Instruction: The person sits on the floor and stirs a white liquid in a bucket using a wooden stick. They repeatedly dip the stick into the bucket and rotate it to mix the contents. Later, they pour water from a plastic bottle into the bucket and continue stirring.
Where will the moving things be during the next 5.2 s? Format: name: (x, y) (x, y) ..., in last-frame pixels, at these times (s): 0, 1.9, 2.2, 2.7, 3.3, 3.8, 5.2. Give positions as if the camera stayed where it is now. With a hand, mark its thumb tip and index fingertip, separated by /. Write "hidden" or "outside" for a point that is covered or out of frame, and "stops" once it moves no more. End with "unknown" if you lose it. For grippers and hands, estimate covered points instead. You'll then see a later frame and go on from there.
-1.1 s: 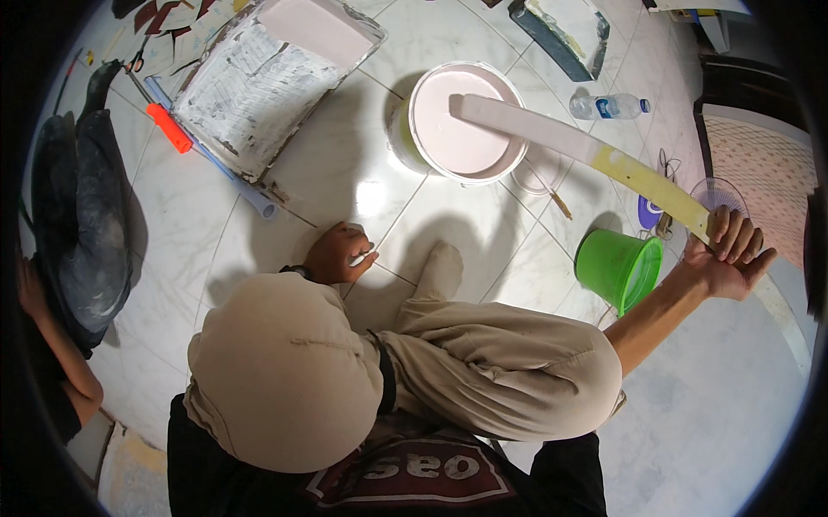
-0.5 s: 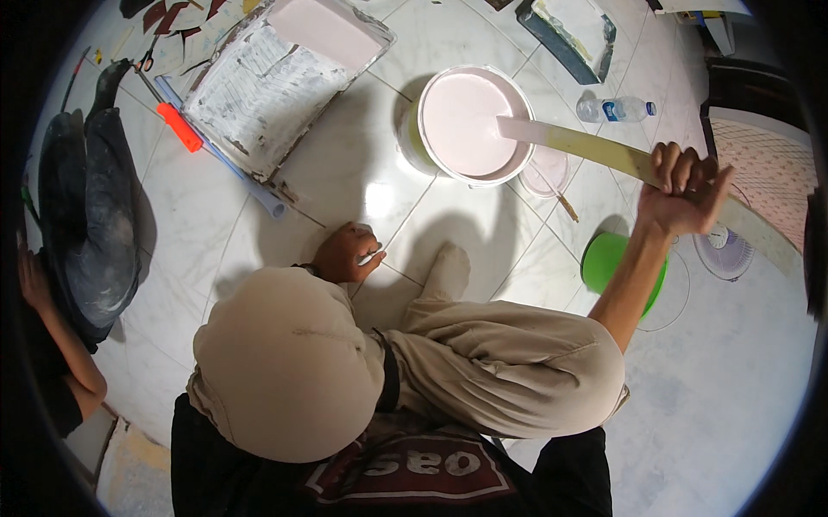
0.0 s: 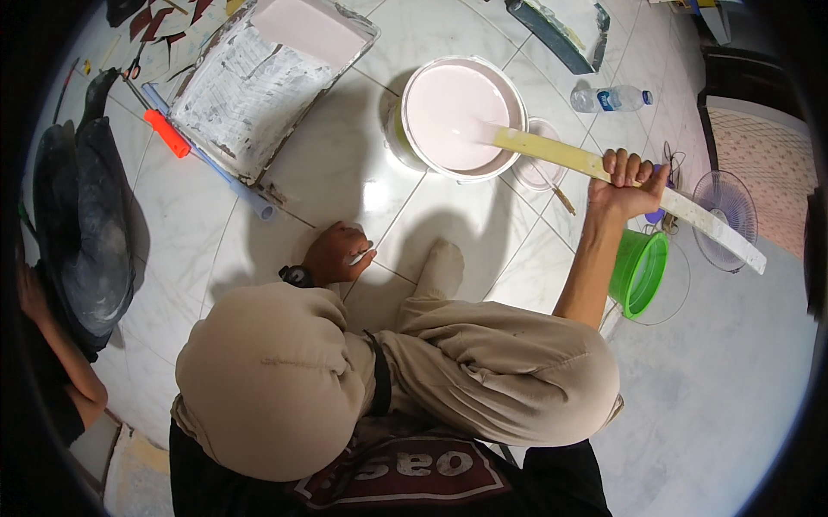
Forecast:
long wooden stirring stick: (602, 167) outside outside outside outside outside (448, 27)
clear plastic water bottle: (611, 98) (611, 98) (611, 98) (614, 102) (547, 194) (507, 209) (492, 224)
small bottle cap: (647, 97) (647, 97) (647, 97) (645, 102) (585, 198) (540, 212) (518, 239)
white cigarette: (365, 253) hidden hidden (286, 200) stops
right hand: (671, 168)/(643, 184) outside (538, 44)/(550, 34) (640, 91)/(640, 95) (567, 180)/(584, 183) (532, 207)/(543, 196) (479, 248)/(523, 225)

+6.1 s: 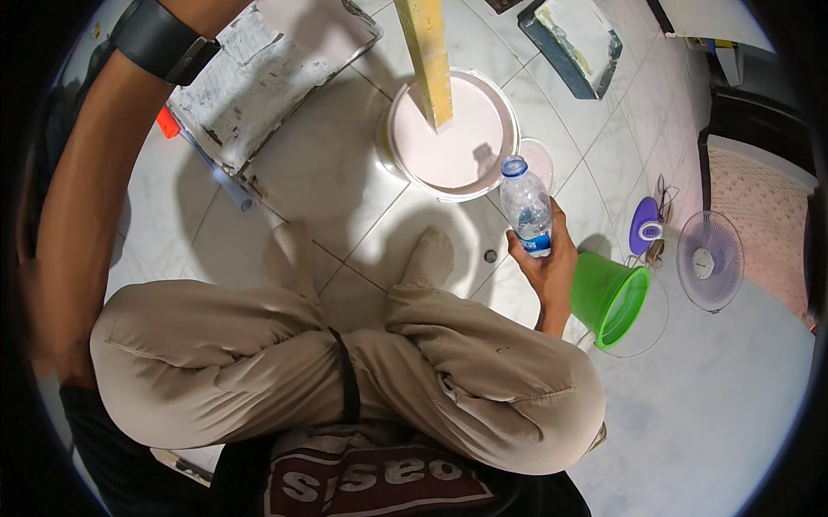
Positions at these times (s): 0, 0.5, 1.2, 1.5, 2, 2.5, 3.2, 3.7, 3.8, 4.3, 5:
clear plastic water bottle: (527, 209) (532, 212) (531, 210) (531, 206) (533, 206) (533, 207) (534, 207) (535, 208) (535, 209) (551, 202) (632, 197)
right hand: (511, 237)/(546, 200) (525, 241)/(558, 198) (530, 240)/(559, 195) (531, 239)/(561, 191) (535, 239)/(564, 190) (535, 241)/(564, 193) (534, 243)/(563, 193) (534, 243)/(565, 193) (535, 242)/(565, 193) (537, 235)/(574, 190) (621, 193)/(646, 168)

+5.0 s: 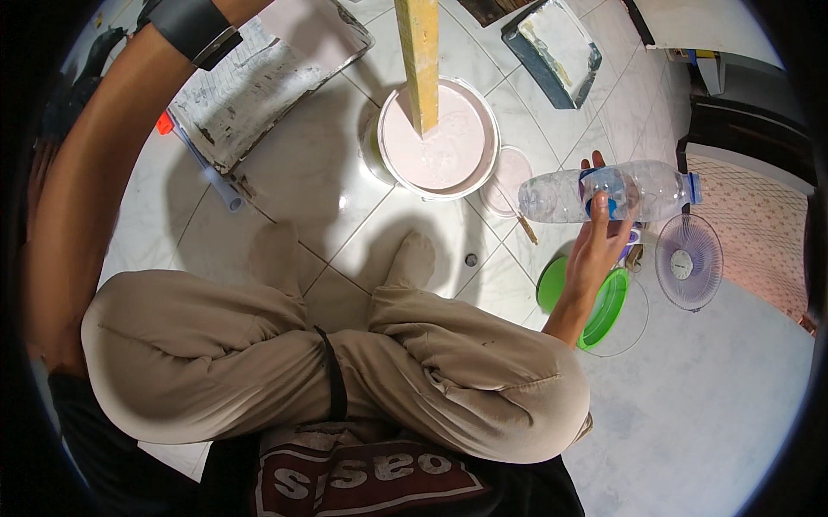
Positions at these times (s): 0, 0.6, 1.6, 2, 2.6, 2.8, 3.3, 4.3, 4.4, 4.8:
long wooden stirring stick: (419, 59) (421, 59) (421, 58) (421, 58) (421, 58) (421, 55) (424, 19) (428, 0) outside outside
clear plastic water bottle: (608, 194) (538, 196) (525, 181) (535, 181) (568, 176) (549, 173) (582, 146) (581, 156) stops
small bottle cap: (471, 260) (471, 260) (471, 260) (471, 260) (471, 260) (471, 260) (471, 260) (492, 241) (554, 213) (614, 159)
right hand: (597, 190)/(622, 169) (536, 222)/(560, 174) (542, 215)/(550, 164) (558, 212)/(553, 160) (577, 197)/(564, 143) (537, 204)/(566, 163) (557, 139)/(580, 144) (482, 247)/(499, 238) (540, 219)/(558, 212) (609, 165)/(615, 148)

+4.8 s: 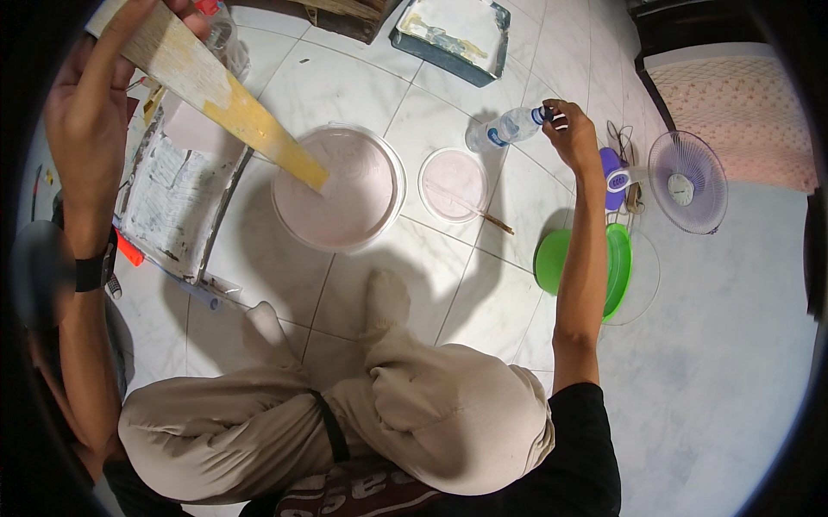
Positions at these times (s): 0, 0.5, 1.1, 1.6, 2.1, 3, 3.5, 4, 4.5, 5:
long wooden stirring stick: (207, 88) (203, 89) (209, 87) outside (421, 4) outside (326, 216) (280, 49) (342, 204) (328, 92)
clear plastic water bottle: (514, 127) (514, 127) (514, 142) stops
small bottle cap: (547, 114) (541, 118) (552, 129) (546, 133) stops
right hand: (547, 122)/(546, 101) (537, 130)/(539, 109) (541, 128)/(557, 128) unknown

